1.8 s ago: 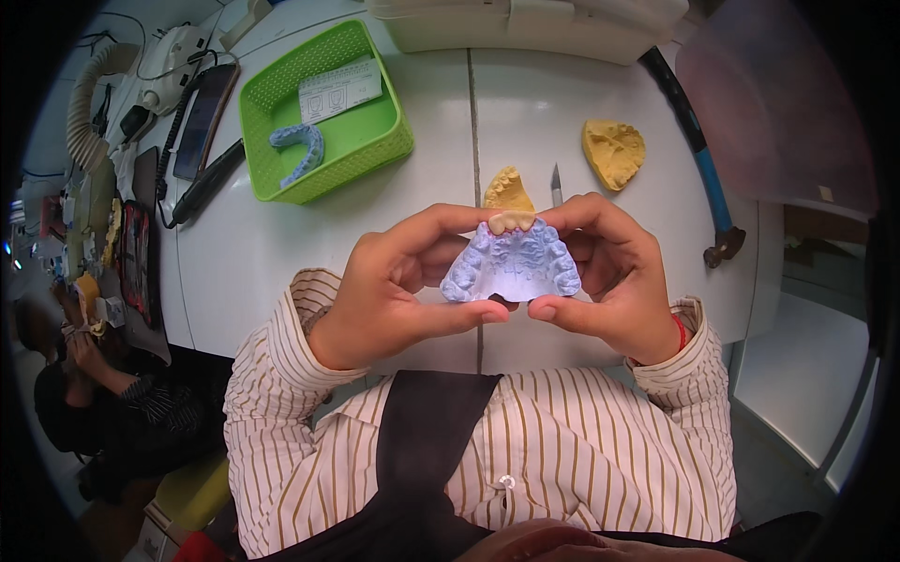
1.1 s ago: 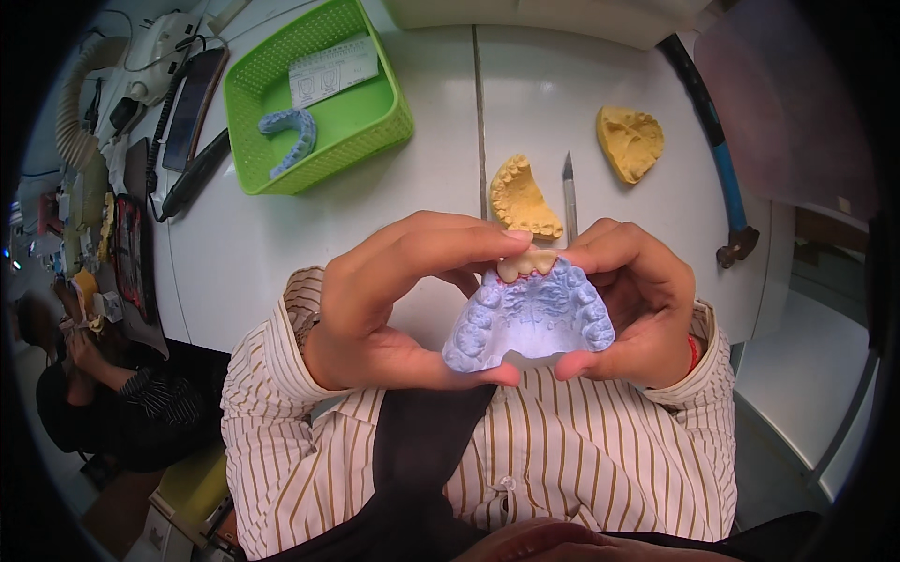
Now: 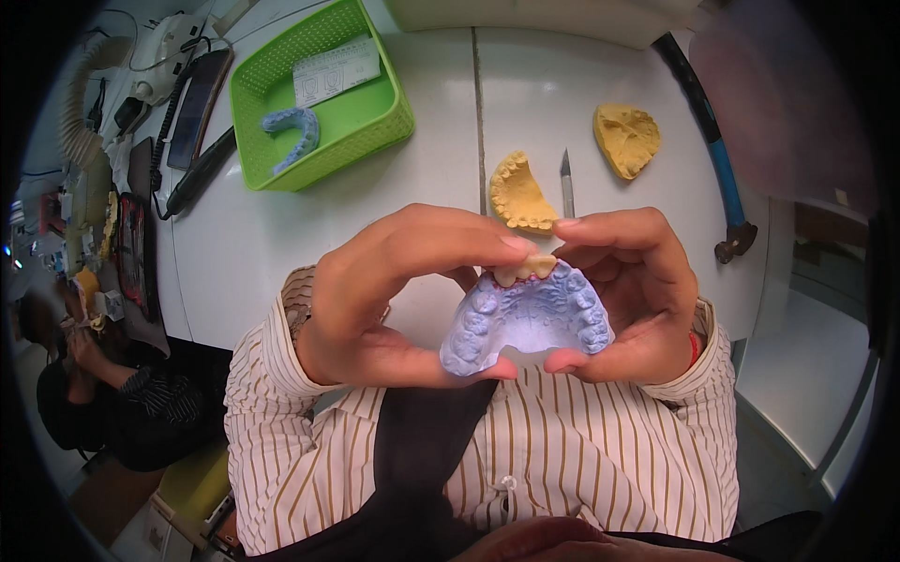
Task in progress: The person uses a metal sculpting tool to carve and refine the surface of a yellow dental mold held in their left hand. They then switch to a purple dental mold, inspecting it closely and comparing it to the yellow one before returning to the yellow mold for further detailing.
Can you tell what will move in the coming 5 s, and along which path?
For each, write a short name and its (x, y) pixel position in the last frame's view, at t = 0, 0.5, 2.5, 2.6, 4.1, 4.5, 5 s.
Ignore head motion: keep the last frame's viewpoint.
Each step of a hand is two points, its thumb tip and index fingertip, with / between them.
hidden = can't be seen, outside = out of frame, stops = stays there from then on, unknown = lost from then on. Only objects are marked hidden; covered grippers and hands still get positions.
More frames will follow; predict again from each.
purple upper dental mold with cream front teeth: (527, 315) (734, 442) hidden hidden (732, 315) (730, 396) (689, 463)

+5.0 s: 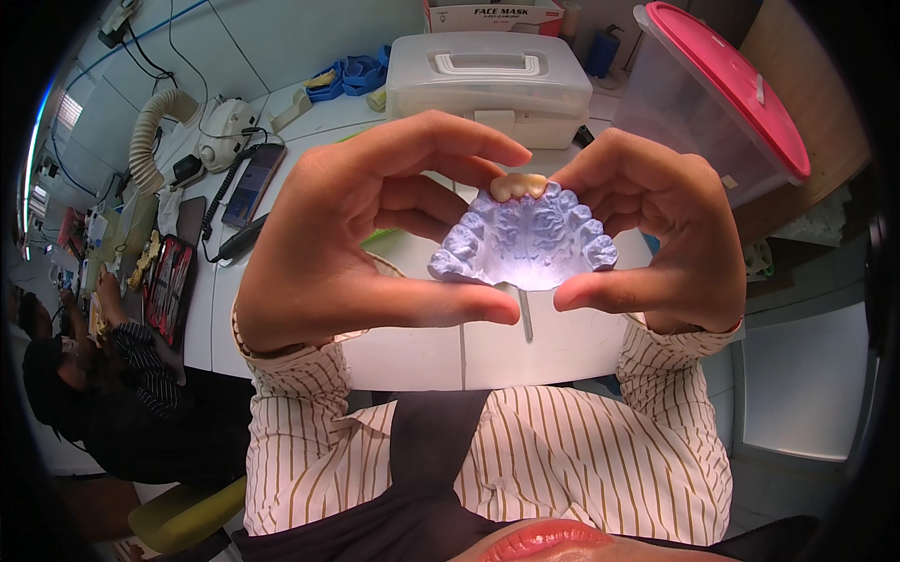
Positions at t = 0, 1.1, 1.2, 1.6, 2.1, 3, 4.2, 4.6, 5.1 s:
purple upper dental mold with cream front teeth: (525, 235) (508, 167) (512, 168) (524, 159) (528, 128) (521, 142) (496, 118) (486, 98) (485, 97)
left hand: (481, 343)/(505, 155) (461, 99)/(491, 129) (465, 102)/(499, 133) (498, 124)/(525, 125) (512, 163)/(518, 86) (505, 193)/(522, 97) (479, 143)/(497, 77) (479, 124)/(486, 70) (471, 124)/(486, 71)
right hand: (554, 334)/(560, 203) (526, 219)/(534, 138) (530, 216)/(537, 140) (547, 196)/(546, 132) (535, 166)/(549, 92) (533, 195)/(550, 116) (519, 153)/(520, 89) (500, 114)/(502, 80) (501, 118)/(508, 82)

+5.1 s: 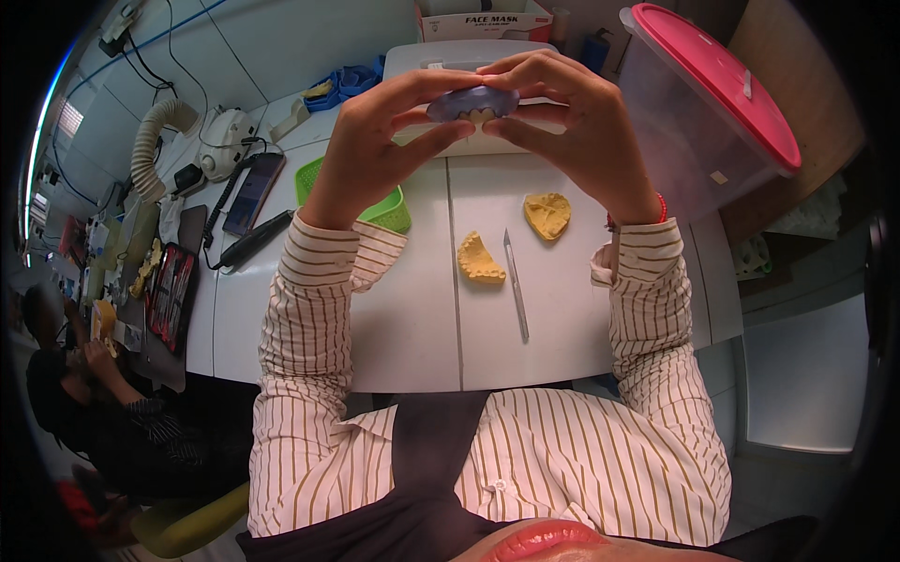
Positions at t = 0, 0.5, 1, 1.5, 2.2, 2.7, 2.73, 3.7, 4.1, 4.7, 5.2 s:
purple upper dental mold with cream front teeth: (474, 105) (481, 115) (466, 220) (478, 249) (476, 249) (476, 249) (476, 248) (475, 256) (477, 251) (478, 254) (476, 246)
left hand: (461, 132)/(474, 80) (474, 144)/(477, 90) (469, 251)/(468, 183) (470, 270)/(480, 224) (473, 267)/(480, 224) (471, 268)/(479, 225) (470, 268)/(478, 225) (466, 275)/(480, 230) (470, 273)/(478, 227) (472, 289)/(476, 220) (472, 280)/(471, 216)
right hand: (490, 125)/(496, 90) (498, 135)/(493, 96) (484, 238)/(477, 208) (488, 264)/(494, 235) (492, 268)/(491, 232) (488, 265)/(492, 233) (488, 265)/(492, 234) (493, 270)/(493, 238) (494, 264)/(498, 242) (498, 249)/(497, 229) (494, 260)/(491, 220)

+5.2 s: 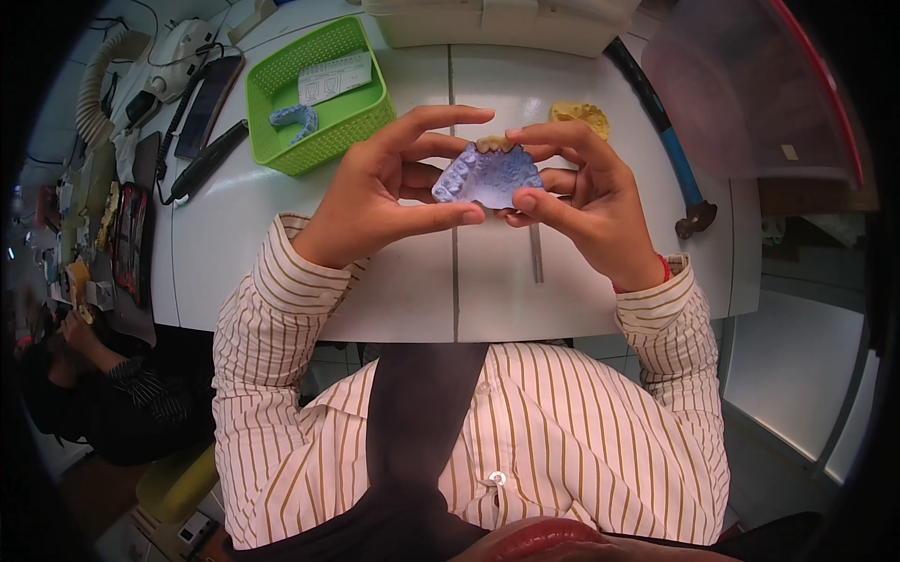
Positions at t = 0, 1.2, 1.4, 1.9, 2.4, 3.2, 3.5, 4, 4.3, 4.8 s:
purple upper dental mold with cream front teeth: (488, 174) (487, 178) (487, 178) (487, 160) (480, 144) (474, 157) (521, 173) (527, 178) (525, 179) (525, 186)
left hand: (479, 225)/(483, 129) (479, 220)/(484, 135) (480, 221)/(482, 136) (478, 194)/(471, 114) (513, 211)/(460, 78) (345, 122)/(542, 134) (413, 123)/(578, 162) (464, 152)/(580, 166) (425, 132)/(588, 163) (410, 136)/(586, 164)
right hand: (513, 199)/(513, 138) (511, 200)/(508, 144) (513, 199)/(509, 143) (513, 185)/(516, 129) (505, 176)/(515, 138) (511, 239)/(545, 122) (533, 233)/(533, 139) (555, 233)/(549, 156) (553, 239)/(543, 160) (547, 259)/(539, 162)

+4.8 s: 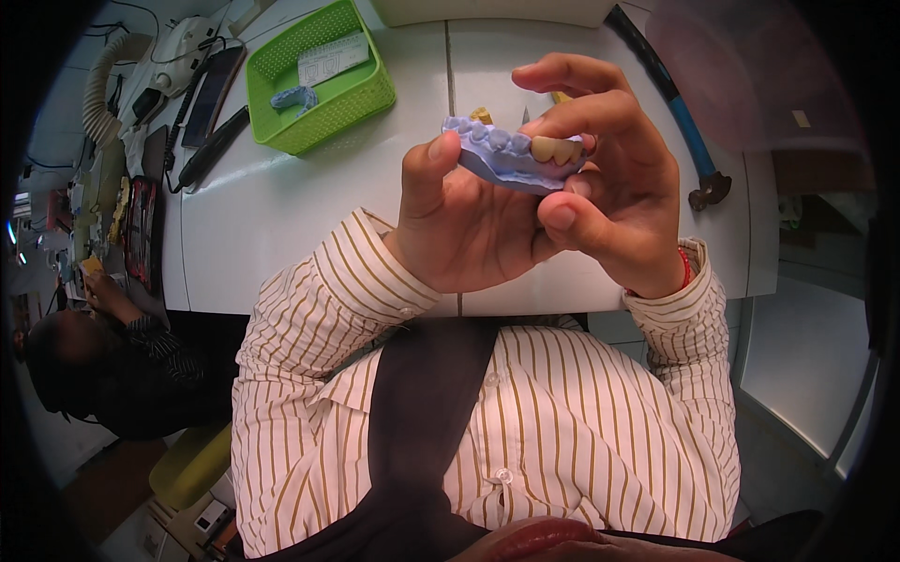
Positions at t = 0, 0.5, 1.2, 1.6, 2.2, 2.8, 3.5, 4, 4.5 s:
purple upper dental mold with cream front teeth: (516, 156) (512, 156) (475, 122) (478, 111) (492, 130) (552, 110) (564, 110) (565, 90) (568, 88)
purple horseshoe-shaped lower dental mold: (298, 97) (298, 97) (298, 97) (298, 97) (298, 97) (305, 107) (299, 37) (433, 60) (453, 76)
left hand: (397, 111)/(583, 133) (394, 112)/(564, 133) (427, 152)/(516, 84) (517, 165)/(460, 60) (535, 191)/(478, 80) (288, 109)/(304, 80) (278, 42)/(279, 15) (422, 51)/(467, 48) (410, 57)/(464, 60)
right hand: (539, 232)/(529, 131) (531, 244)/(515, 138) (619, 96)/(578, 60) (609, 97)/(602, 101) (524, 125)/(496, 117) (582, 108)/(567, 95) (633, 87)/(541, 88) (628, 70)/(547, 65) (624, 72)/(555, 57)

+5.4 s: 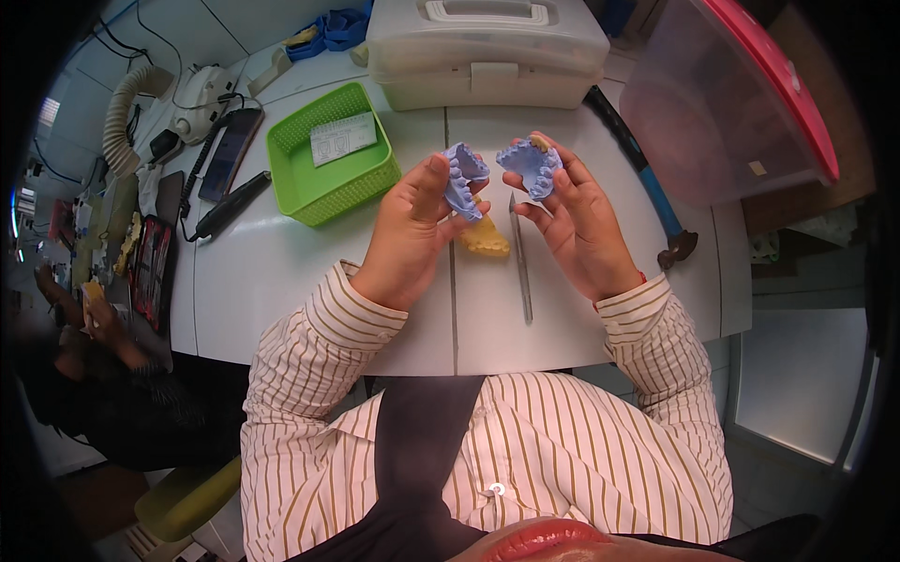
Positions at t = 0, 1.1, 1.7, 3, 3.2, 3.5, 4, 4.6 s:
purple upper dental mold with cream front teeth: (530, 164) (518, 190) (513, 196) (515, 183) (501, 185) (469, 192) (383, 323) (328, 381)
purple horseshoe-shaped lower dental mold: (464, 176) (486, 186) (483, 188) (343, 160) (341, 158) (263, 229) stops
left hand: (436, 151)/(467, 158) (503, 209)/(478, 147) (501, 207)/(479, 154) (359, 164)/(330, 132) (360, 152)/(328, 121) (392, 196)/(358, 100) (397, 358)/(339, 265) (349, 400)/(281, 349)
right hand: (560, 167)/(535, 141) (506, 231)/(518, 150) (504, 234)/(509, 169) (539, 191)/(530, 147) (531, 188)/(516, 148) (513, 183)/(477, 153) (423, 290)/(365, 279) (346, 357)/(299, 337)

